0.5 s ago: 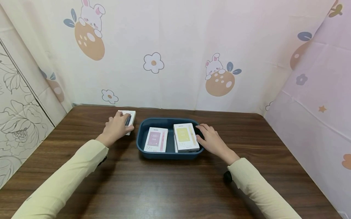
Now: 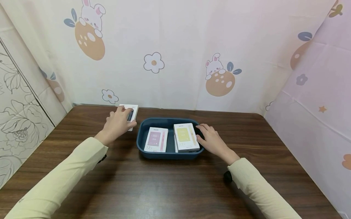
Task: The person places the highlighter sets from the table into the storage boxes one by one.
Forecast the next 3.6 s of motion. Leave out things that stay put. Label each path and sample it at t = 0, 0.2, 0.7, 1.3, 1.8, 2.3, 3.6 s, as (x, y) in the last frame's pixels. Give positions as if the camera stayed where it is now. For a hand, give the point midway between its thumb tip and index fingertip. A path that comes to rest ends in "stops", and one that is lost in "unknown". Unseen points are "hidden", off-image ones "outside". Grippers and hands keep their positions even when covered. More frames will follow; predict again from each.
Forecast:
white highlighter box with dark blue label: (127, 117) (129, 117) (142, 121) (154, 128) (157, 131) (157, 135) (157, 138)
left hand: (138, 116) (141, 116) (155, 122) (168, 128) (171, 131) (170, 135) (167, 136)

